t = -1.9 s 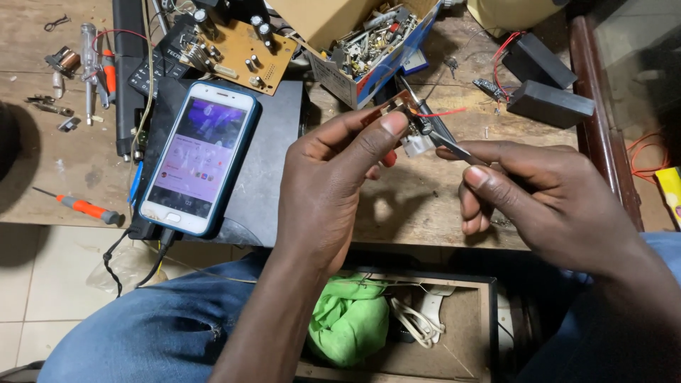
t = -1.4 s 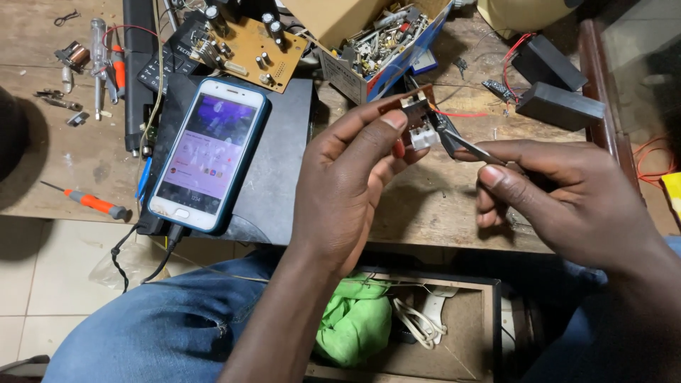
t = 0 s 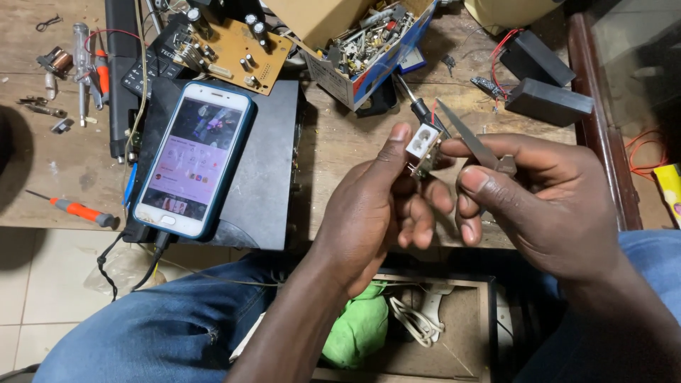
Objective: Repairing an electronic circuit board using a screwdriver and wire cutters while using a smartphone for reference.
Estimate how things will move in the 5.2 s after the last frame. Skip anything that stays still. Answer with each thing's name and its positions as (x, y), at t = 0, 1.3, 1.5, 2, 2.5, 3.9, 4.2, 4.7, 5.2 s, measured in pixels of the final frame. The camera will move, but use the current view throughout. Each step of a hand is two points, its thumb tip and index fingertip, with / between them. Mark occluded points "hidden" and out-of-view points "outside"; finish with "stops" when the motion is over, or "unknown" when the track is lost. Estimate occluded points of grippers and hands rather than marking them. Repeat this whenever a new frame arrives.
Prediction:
small orange circuit board with wires: (424, 149) (426, 151) (424, 159) (447, 161) (469, 154) (456, 159) (459, 157) (439, 171) hidden
metal scissor-like blade tool: (479, 149) (487, 133) (487, 133) (488, 128) (492, 119) (490, 119) (493, 115) (464, 148) (220, 84)
left hand: (403, 129)/(454, 164) (426, 156)/(421, 132) (431, 156)/(428, 146) (438, 167)/(444, 160) (451, 159)/(462, 153) (183, 142)/(165, 100) (182, 155)/(150, 98) (136, 231)/(130, 227) (147, 248)/(135, 236)
right hand: (464, 179)/(449, 148) (463, 162)/(458, 147) (463, 158)/(454, 149) (476, 149)/(462, 150) (489, 134)/(473, 145) (483, 132)/(482, 169) (488, 132)/(473, 156) (448, 154)/(449, 153) (216, 110)/(251, 125)

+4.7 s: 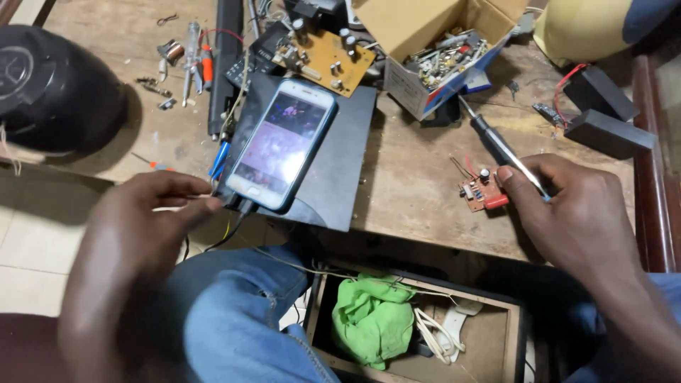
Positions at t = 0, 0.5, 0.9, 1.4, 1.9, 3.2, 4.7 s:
small orange circuit board with wires: (484, 191) hidden hidden hidden (490, 205) stops
metal scissor-like blade tool: (521, 170) (331, 83) (286, 57) (287, 55) (299, 56) (587, 142) (593, 129)
left hand: (218, 201)/(210, 198) (226, 217)/(218, 205) (221, 210)/(227, 202) (215, 210)/(225, 206) (228, 217)/(226, 183) (336, 179)/(315, 119) (335, 151)/(286, 68)
right hand: (506, 173)/(505, 173) (331, 104)/(341, 121) (297, 78)/(338, 107) (297, 71)/(339, 105) (307, 79)/(337, 111) (582, 152)/(543, 162) (595, 147)/(566, 162)

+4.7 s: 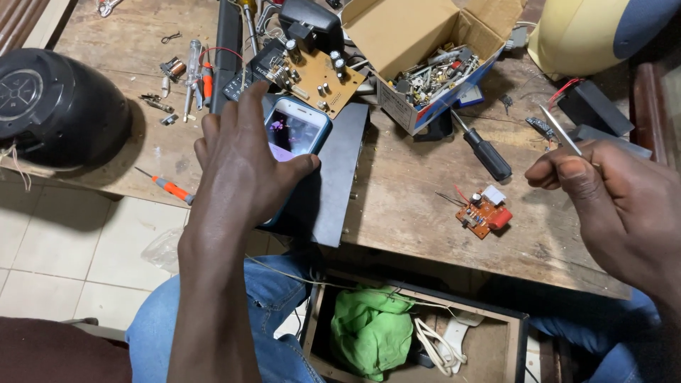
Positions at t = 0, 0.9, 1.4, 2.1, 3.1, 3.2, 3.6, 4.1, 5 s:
small orange circuit board with wires: (482, 214) (482, 214) (482, 214) (482, 214) (491, 199) (488, 198) (482, 181) (483, 166) (505, 162)
metal scissor-like blade tool: (564, 138) (554, 141) (556, 140) (559, 138) (541, 180) (540, 178) (541, 174) (530, 177) (559, 155)
left hand: (313, 163)/(265, 85) (315, 165)/(277, 89) (303, 174)/(275, 91) (304, 171)/(274, 85) (476, 204)/(449, 182) (473, 195)/(450, 168) (464, 188)/(458, 158) (483, 187)/(463, 159) (501, 191)/(493, 161)
right hand: (564, 157)/(541, 171) (555, 160)/(532, 177) (556, 160)/(533, 178) (559, 159)/(540, 176) (498, 216)/(518, 200) (491, 217)/(534, 216) (481, 220)/(509, 192) (494, 184)/(494, 176) (534, 178)/(524, 173)

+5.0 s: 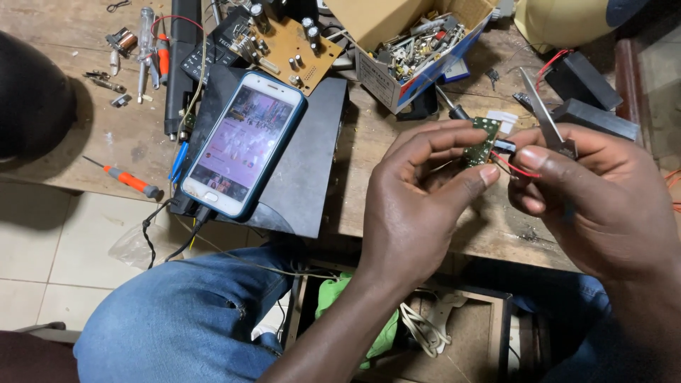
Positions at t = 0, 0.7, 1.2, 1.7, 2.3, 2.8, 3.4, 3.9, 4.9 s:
small orange circuit board with wires: (490, 140) (498, 139) (489, 150) (450, 161) (461, 162) (453, 159) (419, 132) (409, 114) (428, 133)
metal scissor-like blade tool: (550, 130) (562, 124) (543, 133) (516, 136) (494, 160) (488, 157) (500, 153) (459, 175) (459, 171)
left hand: (492, 170)/(482, 136) (496, 167)/(497, 136) (490, 159)/(483, 119) (434, 145)/(447, 125) (459, 158)/(469, 139) (451, 158)/(462, 135) (388, 120)/(417, 89) (394, 109)/(405, 74) (433, 151)/(439, 81)
right hand: (524, 156)/(512, 151) (526, 153)/(521, 154) (502, 164)/(501, 163) (499, 154)/(481, 149) (475, 178)/(470, 164) (471, 172)/(458, 163) (506, 178)/(485, 129) (476, 195)/(442, 156) (478, 194)/(459, 172)

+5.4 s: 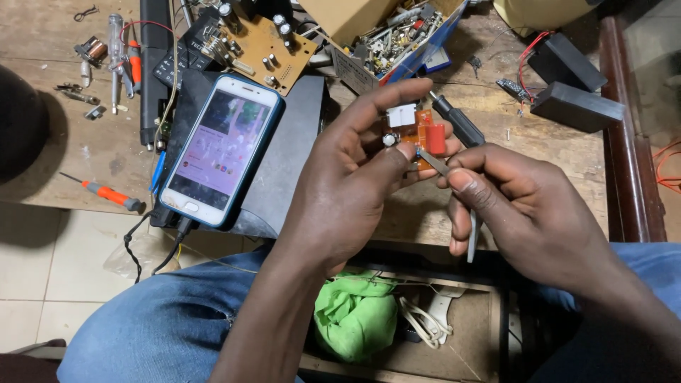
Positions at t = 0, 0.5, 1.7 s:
small orange circuit board with wires: (413, 135) (406, 133) (415, 149)
left hand: (409, 151)/(431, 87) (405, 145)/(414, 86) (403, 163)/(433, 101)
right hand: (451, 182)/(435, 186) (454, 184)/(449, 171) (442, 195)/(430, 197)

